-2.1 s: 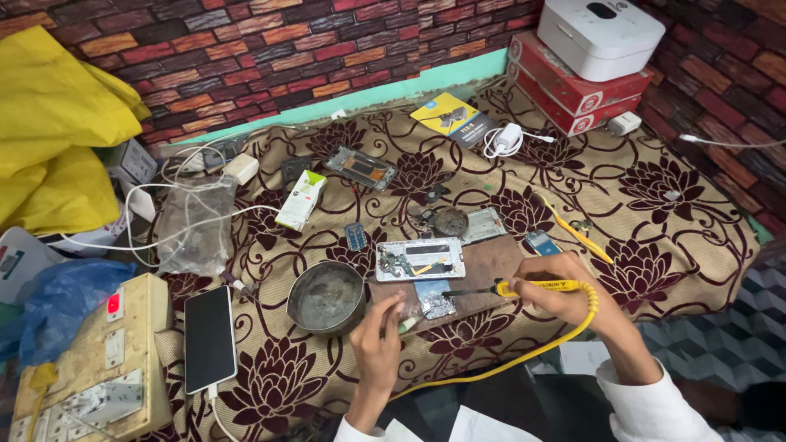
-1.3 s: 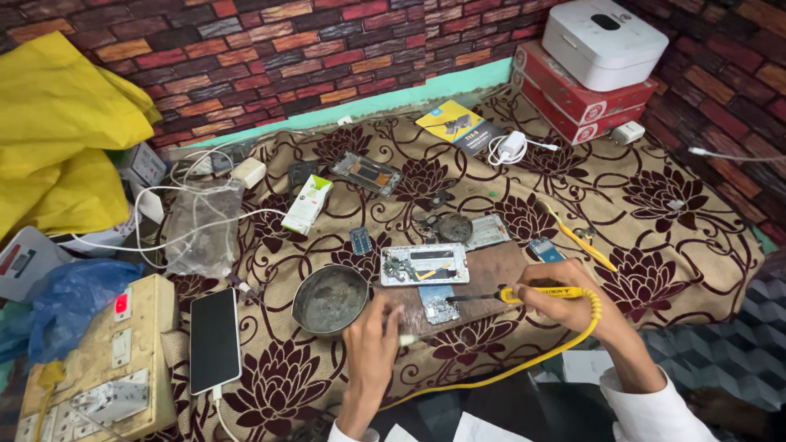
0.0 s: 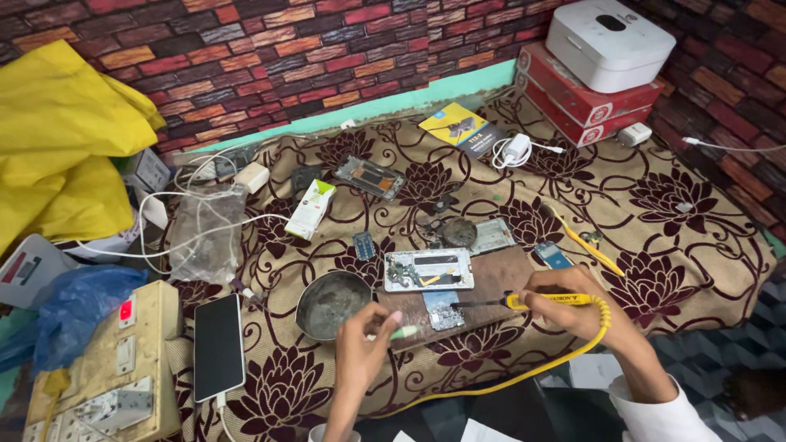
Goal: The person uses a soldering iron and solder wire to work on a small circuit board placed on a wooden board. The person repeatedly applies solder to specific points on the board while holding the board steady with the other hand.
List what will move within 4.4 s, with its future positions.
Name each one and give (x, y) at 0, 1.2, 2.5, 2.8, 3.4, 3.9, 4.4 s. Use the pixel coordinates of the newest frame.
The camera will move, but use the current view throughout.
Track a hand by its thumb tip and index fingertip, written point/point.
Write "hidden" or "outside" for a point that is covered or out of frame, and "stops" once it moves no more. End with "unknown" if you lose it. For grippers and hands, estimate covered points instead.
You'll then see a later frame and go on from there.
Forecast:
green and white solder wire tube: (403, 331) (408, 312) stops
left hand: (397, 316)/(392, 322) (399, 314)/(393, 305) (403, 314)/(397, 306) (402, 314)/(397, 309) stops

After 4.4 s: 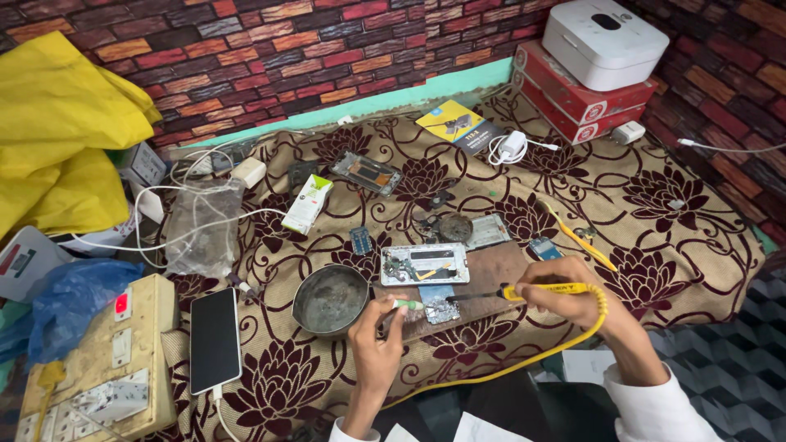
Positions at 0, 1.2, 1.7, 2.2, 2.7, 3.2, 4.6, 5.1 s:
right hand: (525, 293)/(524, 297) (526, 292)/(531, 304) (523, 304)/(518, 306) (520, 308)/(518, 308) (524, 292)/(534, 307) (523, 310)/(514, 305) (525, 285)/(530, 307) (524, 293)/(525, 305)

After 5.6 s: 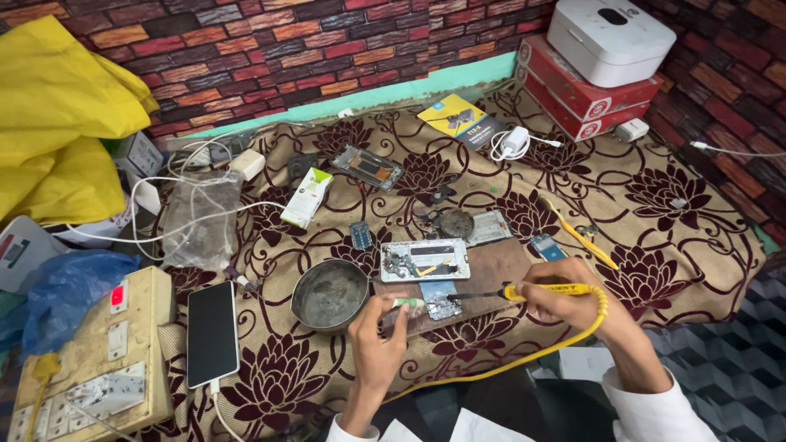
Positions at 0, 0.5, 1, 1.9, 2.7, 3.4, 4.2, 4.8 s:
yellow soldering iron: (528, 291) (530, 296) (526, 302) (523, 308) (523, 308) (523, 304) (522, 304) (516, 313)
right hand: (525, 290)/(527, 303) (523, 310)/(515, 298) (527, 317)/(513, 298) (516, 315)/(512, 306) (511, 313)/(510, 303) (516, 307)/(518, 305) (514, 304)/(516, 303) (503, 314)/(508, 314)

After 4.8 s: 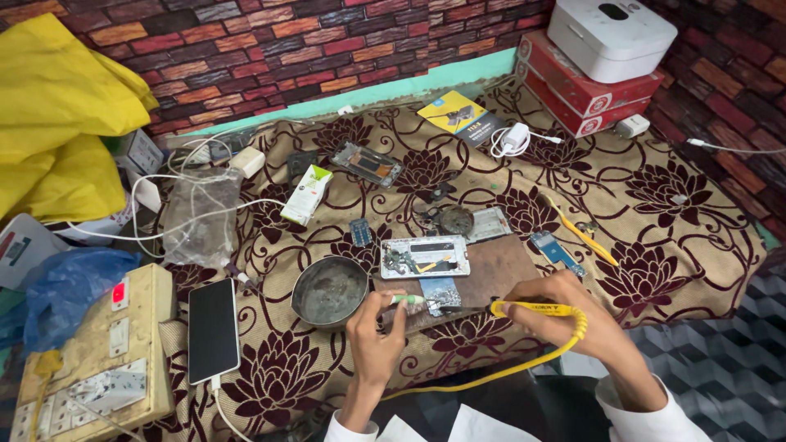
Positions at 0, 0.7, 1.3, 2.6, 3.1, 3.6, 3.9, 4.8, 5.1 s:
yellow soldering iron: (516, 308) (516, 306) (514, 304) (510, 308) (509, 316) (504, 316) (523, 302) (526, 290) (525, 301)
right hand: (503, 310)/(508, 310) (501, 308)/(502, 306) (508, 307)/(508, 294) (504, 308)/(509, 313) (500, 321)/(506, 321) (499, 321)/(497, 318) (516, 305)/(513, 299) (524, 289)/(525, 300) (525, 299)/(525, 308)

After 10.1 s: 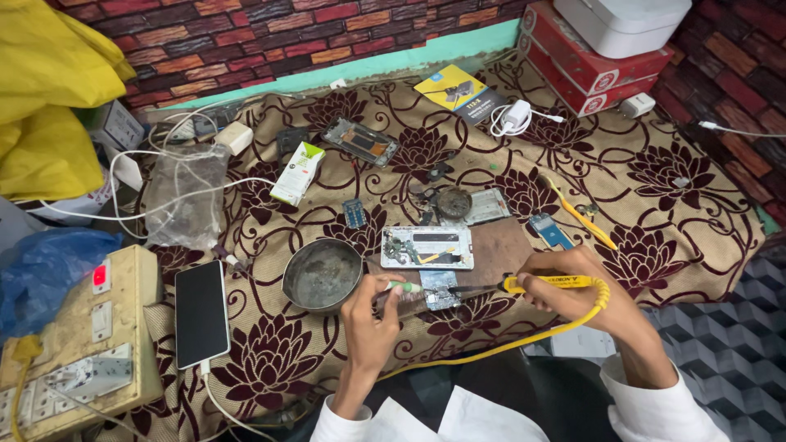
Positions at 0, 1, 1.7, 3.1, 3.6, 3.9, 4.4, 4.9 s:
yellow soldering iron: (528, 284) (516, 288) (514, 290) (527, 280) (518, 289) (518, 295) (513, 294) (514, 287)
right hand: (526, 279)/(524, 290) (513, 287)/(510, 291) (510, 284)/(507, 296) (528, 273)/(520, 282) (516, 287)/(513, 295) (516, 302)/(507, 294) (506, 292)/(506, 291) (514, 282)/(515, 296)

